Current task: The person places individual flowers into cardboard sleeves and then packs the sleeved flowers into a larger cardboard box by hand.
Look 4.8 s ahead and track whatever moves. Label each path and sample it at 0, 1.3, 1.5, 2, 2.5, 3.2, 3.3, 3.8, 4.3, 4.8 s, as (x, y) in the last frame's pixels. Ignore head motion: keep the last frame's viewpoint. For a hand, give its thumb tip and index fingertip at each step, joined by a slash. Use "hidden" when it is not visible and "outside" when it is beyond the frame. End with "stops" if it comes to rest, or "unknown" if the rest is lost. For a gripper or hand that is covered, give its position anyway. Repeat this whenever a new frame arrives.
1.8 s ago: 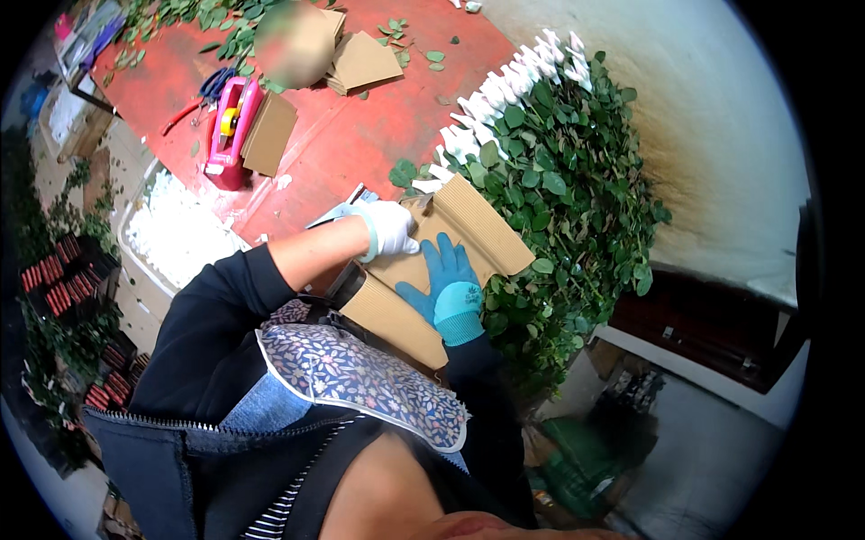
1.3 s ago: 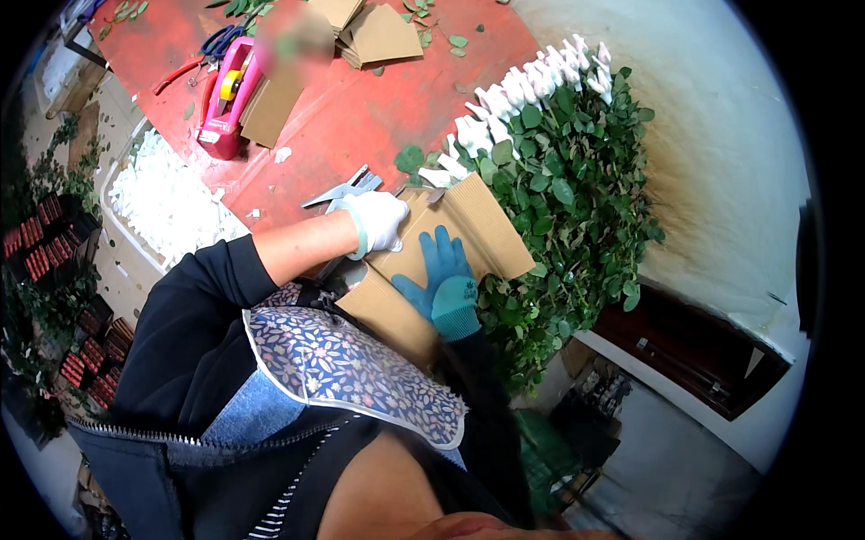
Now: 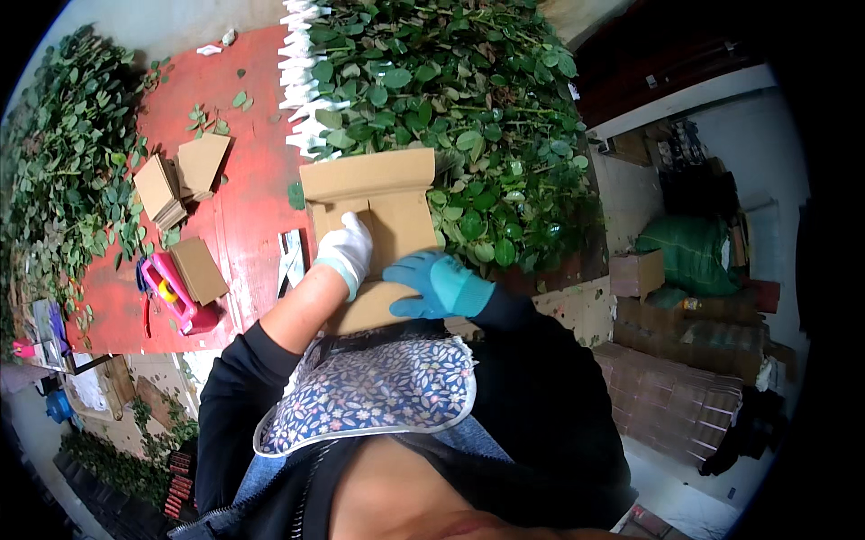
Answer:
leafy rose with white netted bud: hidden (429, 113) (420, 134) (428, 137) (428, 137) hidden hidden hidden hidden hidden
leafy rose with white netted bud: hidden hidden hidden (414, 99) (411, 140) (407, 115) (407, 115) (407, 115) hidden hidden
long-stemmed rose with white netted bud: hidden hidden hidden hidden hidden (419, 9) (424, 11) (469, 39) (436, 101) (436, 101)
left hand: (354, 256)/(348, 225) (351, 288)/(344, 249) (353, 287)/(344, 247) (345, 292)/(340, 254) (357, 295)/(349, 261) stops
right hand: (401, 296)/(393, 267) (443, 124)/(428, 105) (438, 139)/(427, 126) (403, 97)/(406, 79) (418, 153)/(418, 141) (389, 11)/(388, 4) (391, 11)/(386, 5) (487, 52)/(478, 46) (428, 18)/(427, 19) (363, 17)/(361, 12)

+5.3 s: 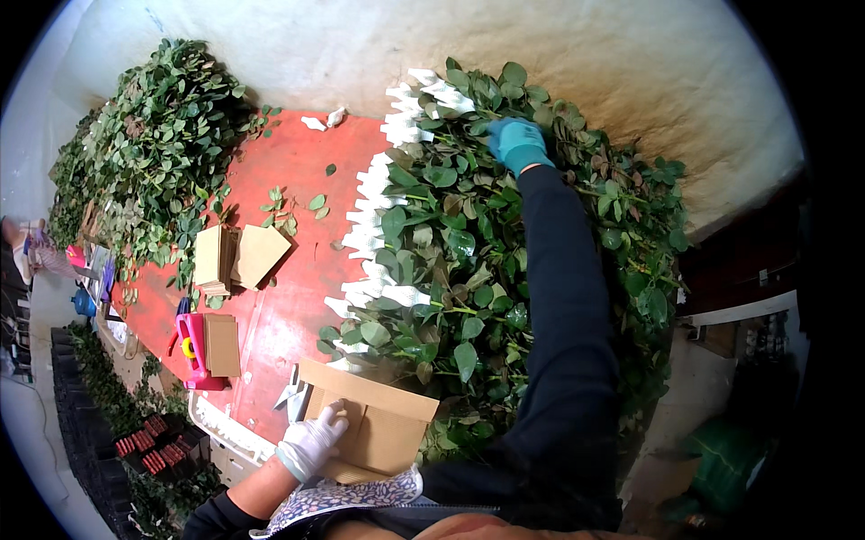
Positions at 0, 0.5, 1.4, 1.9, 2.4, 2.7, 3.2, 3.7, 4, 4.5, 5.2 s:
bunch of roses with white netted buds: (520, 135) (509, 137) (511, 109) (775, 212) (539, 280) (490, 362) (543, 287) (534, 260) (539, 238) (561, 242) (557, 248)
left hand: (335, 451)/(341, 424) (334, 450)/(341, 424) (339, 446)/(345, 418) (338, 448)/(344, 419) (344, 442)/(353, 413) (346, 438)/(359, 414) (346, 438)/(357, 414) (341, 440)/(352, 415) stops
right hand: (493, 142)/(491, 130) (478, 147)/(480, 135) (520, 126)/(532, 109) (732, 160)/(738, 123) (551, 320)/(542, 289) (514, 400)/(514, 367) (565, 273)/(566, 251) (517, 268)/(513, 244) (538, 246)/(538, 222) (564, 242)/(580, 224) (547, 265)/(560, 256)

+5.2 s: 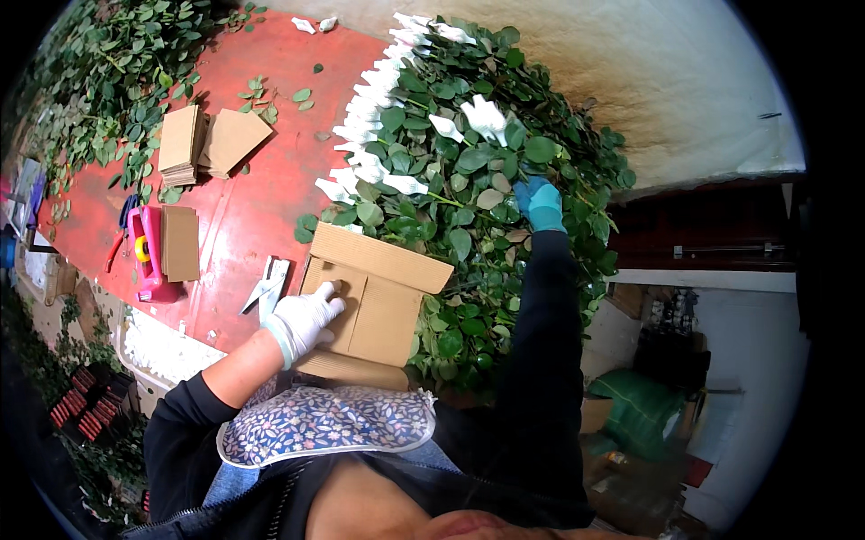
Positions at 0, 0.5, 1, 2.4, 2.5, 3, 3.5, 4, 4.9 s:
corrugated cardboard sleeve: (370, 305) (368, 306) (366, 307) (352, 303) (356, 302) (362, 309) (346, 313) (352, 308) (367, 315)
bunch of roses with white netted buds: (520, 173) (484, 200) (586, 181) (419, 352) (431, 347) (496, 347) (401, 333) (397, 338) (383, 334)
left hand: (328, 338)/(338, 309) (327, 334)/(338, 304) (325, 324)/(342, 302) (326, 337)/(340, 288) (326, 335)/(340, 290) (327, 339)/(342, 284) (329, 337)/(339, 279) (328, 342)/(350, 303) (324, 327)/(341, 304)
right hand: (513, 183)/(521, 180) (477, 203)/(487, 192) (579, 196)/(588, 188) (437, 369)/(442, 357) (448, 365)/(452, 352) (515, 364)/(518, 351) (428, 338)/(430, 334) (423, 347)/(416, 337) (400, 315)/(397, 312)

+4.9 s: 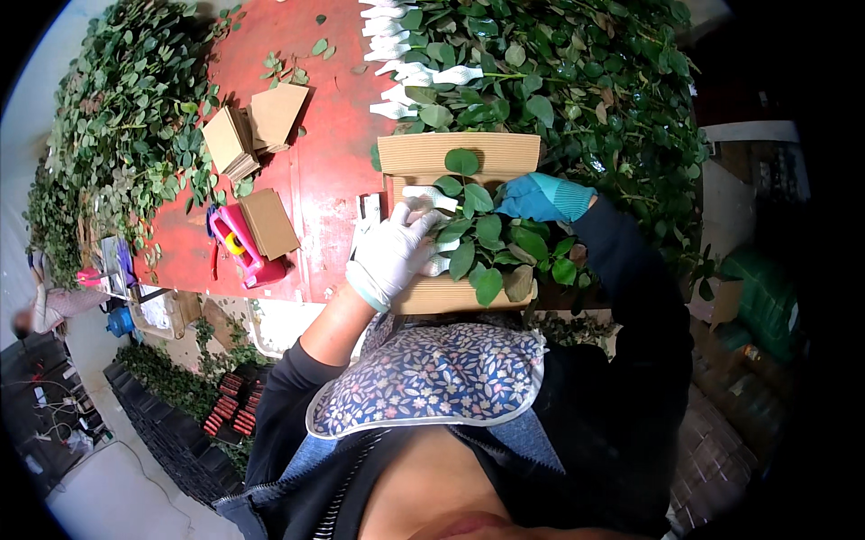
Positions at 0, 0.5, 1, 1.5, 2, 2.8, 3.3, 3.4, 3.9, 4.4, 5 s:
bunch of roses with white netted buds: (493, 236) (489, 235) (488, 233) (493, 243) (494, 245) (495, 263) (487, 259) (482, 257) (488, 256) (494, 256) (487, 258)
leafy rose with white netted bud: hidden hidden hidden outside outside (514, 4) (502, 8) (502, 8) (502, 8) hidden hidden
pale-leaved rose with white netted bud: hidden hidden hidden hidden hidden hidden outside outside outside (513, 23) (526, 63)
left hand: (428, 246)/(437, 217) (421, 246)/(438, 210) (427, 245)/(443, 215) (430, 261)/(437, 227) (436, 269)/(440, 236) (434, 289)/(436, 243) (425, 280)/(436, 246) (427, 280)/(435, 248) (430, 274)/(441, 242) (433, 274)/(444, 242) (427, 276)/(436, 239)
right hand: (506, 212)/(503, 210) (514, 208)/(509, 185) (518, 213)/(512, 197) (503, 61)/(484, 54) outside (501, 10)/outside outside outside (518, 10)/outside (544, 20)/(535, 10) (549, 64)/(531, 51)

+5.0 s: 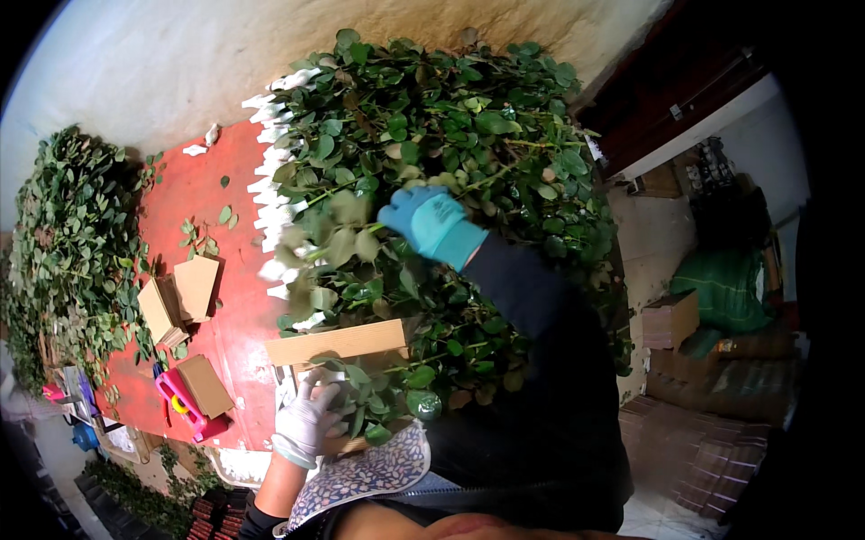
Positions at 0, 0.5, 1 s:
pale-leaved rose with white netted bud: (392, 220) (378, 245) (383, 257)
right hand: (408, 222)/(391, 214) (391, 252)/(378, 242) (374, 131)/(374, 125)

